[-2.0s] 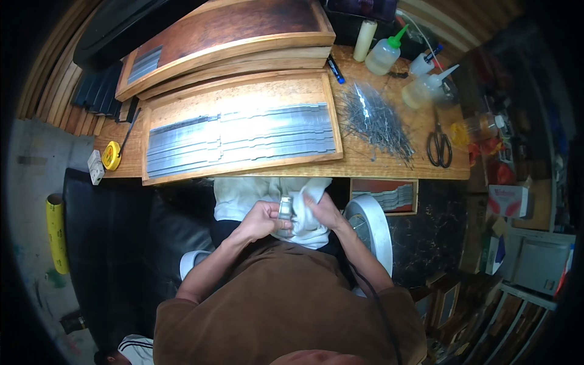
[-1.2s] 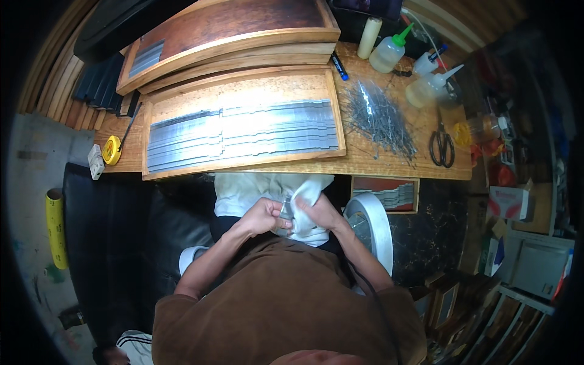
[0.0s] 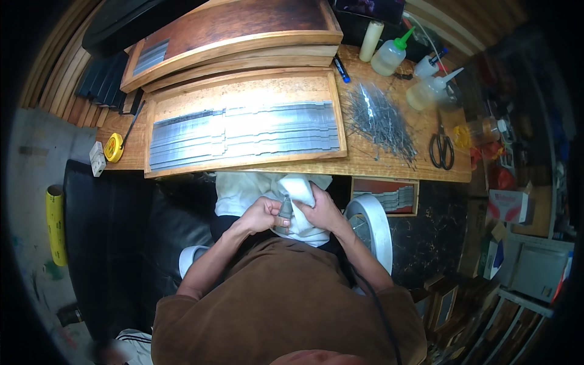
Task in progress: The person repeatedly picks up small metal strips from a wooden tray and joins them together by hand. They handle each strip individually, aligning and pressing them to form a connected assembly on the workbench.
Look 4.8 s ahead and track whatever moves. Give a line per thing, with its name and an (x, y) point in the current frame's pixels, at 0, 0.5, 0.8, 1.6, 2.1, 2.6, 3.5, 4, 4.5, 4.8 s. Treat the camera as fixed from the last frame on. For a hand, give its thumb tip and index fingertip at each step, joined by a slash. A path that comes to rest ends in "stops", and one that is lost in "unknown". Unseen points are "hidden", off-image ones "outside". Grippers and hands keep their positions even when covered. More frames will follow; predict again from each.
stack of thin metal strips: (286, 212) (270, 202) (273, 202) (270, 206) (280, 203) (281, 205) (289, 181) (289, 168) (291, 185) (285, 202)
white cloth: (293, 197) (290, 199) (253, 187) stops
left hand: (289, 222)/(293, 217) (280, 211)/(279, 203) (277, 203)/(279, 200) (271, 203)/(276, 203) (277, 198)/(286, 198) (284, 206)/(288, 200) (291, 181)/(298, 172) (291, 170)/(298, 160) (300, 196)/(304, 190) (289, 197)/(295, 197)
right hand: (295, 200)/(298, 188) (300, 206)/(313, 189) (281, 225)/(286, 213) (279, 232)/(276, 224) (281, 229)/(281, 223) (279, 240)/(277, 230) (292, 192)/(295, 177) (290, 170)/(287, 158) (288, 179)/(290, 176) (286, 187)/(283, 192)

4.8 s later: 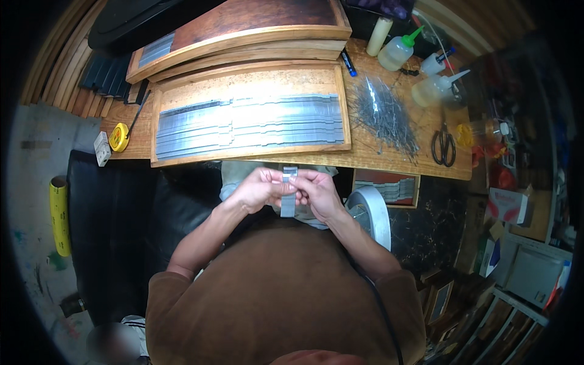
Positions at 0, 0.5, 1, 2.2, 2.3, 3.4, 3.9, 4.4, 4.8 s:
stack of thin metal strips: (289, 191) (284, 190) (266, 197) (268, 199) (269, 196) (274, 190) (277, 193) (275, 190) (277, 198)
left hand: (293, 187)/(299, 187) (282, 193)/(285, 188) (267, 199)/(272, 195) (277, 204)/(280, 196) (277, 202)/(281, 195) (280, 198)/(283, 189) (282, 203)/(285, 195) (280, 201)/(283, 189) (284, 210)/(288, 197)
right hand: (291, 176)/(288, 181) (279, 192)/(277, 186) (265, 201)/(259, 192) (269, 192)/(266, 186) (269, 189)/(267, 183) (271, 185)/(269, 175) (274, 184)/(272, 176) (284, 190)/(275, 172) (288, 207)/(281, 195)

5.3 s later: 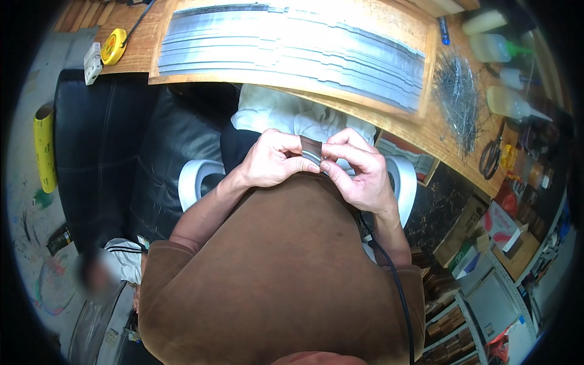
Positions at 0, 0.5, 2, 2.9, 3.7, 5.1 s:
right hand: (325, 166)/(320, 150) (324, 153)/(327, 144) (321, 163)/(327, 155) (321, 161)/(328, 155) stops

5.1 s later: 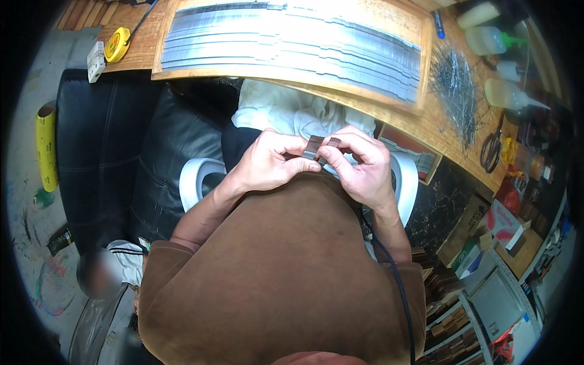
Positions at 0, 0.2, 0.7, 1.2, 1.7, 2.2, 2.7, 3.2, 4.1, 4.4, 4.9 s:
stack of thin metal strips: (314, 148) (314, 147) (302, 126) (334, 136) (326, 134) (329, 133) (328, 135) (320, 136) (310, 140) (314, 135) (316, 132)
left hand: (319, 166)/(320, 155) (316, 166)/(318, 157) (315, 145)/(318, 136) (331, 158)/(330, 155) (329, 148)/(332, 145) (332, 147)/(335, 144) (325, 155)/(322, 153) (317, 148)/(321, 142) (309, 150)/(315, 140) (314, 152)/(317, 148) (321, 145)/(326, 140)
right hand: (322, 151)/(325, 145) (322, 149)/(325, 146) (460, 105)/(454, 115) (340, 136)/(341, 138) (332, 119)/(326, 132) (329, 116)/(327, 126) (327, 125)/(325, 123) (319, 130)/(320, 117) (321, 154)/(320, 140) (322, 151)/(323, 140) (320, 117)/(317, 127)

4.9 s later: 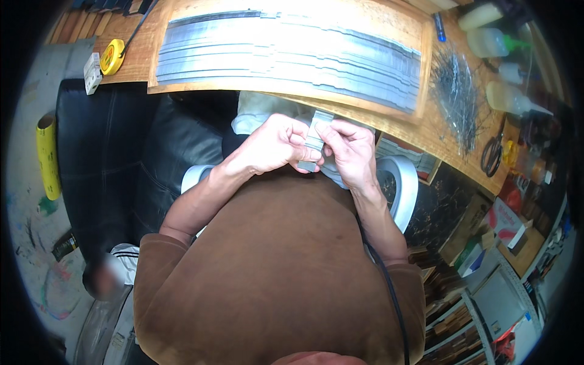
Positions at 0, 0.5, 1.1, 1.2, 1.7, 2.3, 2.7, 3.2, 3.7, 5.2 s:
stack of thin metal strips: (315, 141) (310, 152) (306, 158) (309, 158) (313, 161) (317, 160) (318, 160) (318, 161) (317, 160) (314, 153)
left hand: (320, 154)/(325, 148) (313, 165)/(317, 157) (311, 172)/(315, 162) (313, 170)/(316, 161) (317, 172)/(319, 163) (315, 174)/(322, 161) (317, 173)/(323, 161) (319, 175)/(326, 160) (322, 175)/(328, 159) (321, 168)/(323, 156)
right hand: (319, 125)/(316, 135) (329, 160)/(319, 143) (326, 166)/(314, 153) (328, 166)/(314, 151) (330, 165)/(317, 152) (322, 165)/(323, 151) (324, 165)/(325, 151) (324, 166)/(326, 153) (326, 165)/(329, 154) (331, 157)/(333, 150)

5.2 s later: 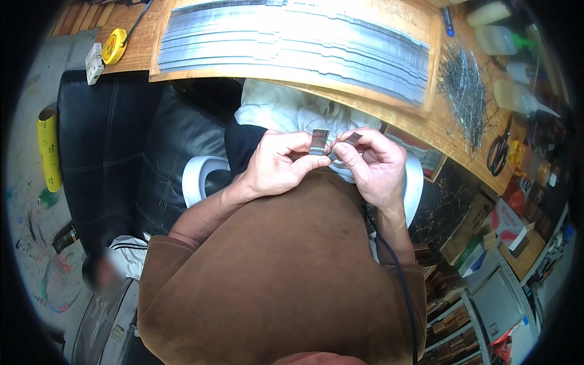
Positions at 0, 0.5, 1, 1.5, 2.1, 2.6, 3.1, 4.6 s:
stack of thin metal strips: (318, 144) (318, 152) (319, 144) (323, 151) (330, 134) (327, 142) (322, 154) (324, 151)
left hand: (326, 160)/(328, 148) (318, 156)/(327, 147) (325, 161)/(327, 154) (321, 173)/(316, 162) (335, 149)/(339, 145) (327, 159)/(327, 150) (324, 165)/(330, 156) (320, 164)/(324, 155)
right hand: (336, 149)/(338, 141) (462, 126)/(459, 122) (359, 142)/(359, 134) (332, 153)/(332, 144) (334, 120)/(331, 128) (330, 144)/(329, 134) (341, 162)/(329, 147) (340, 157)/(329, 144)

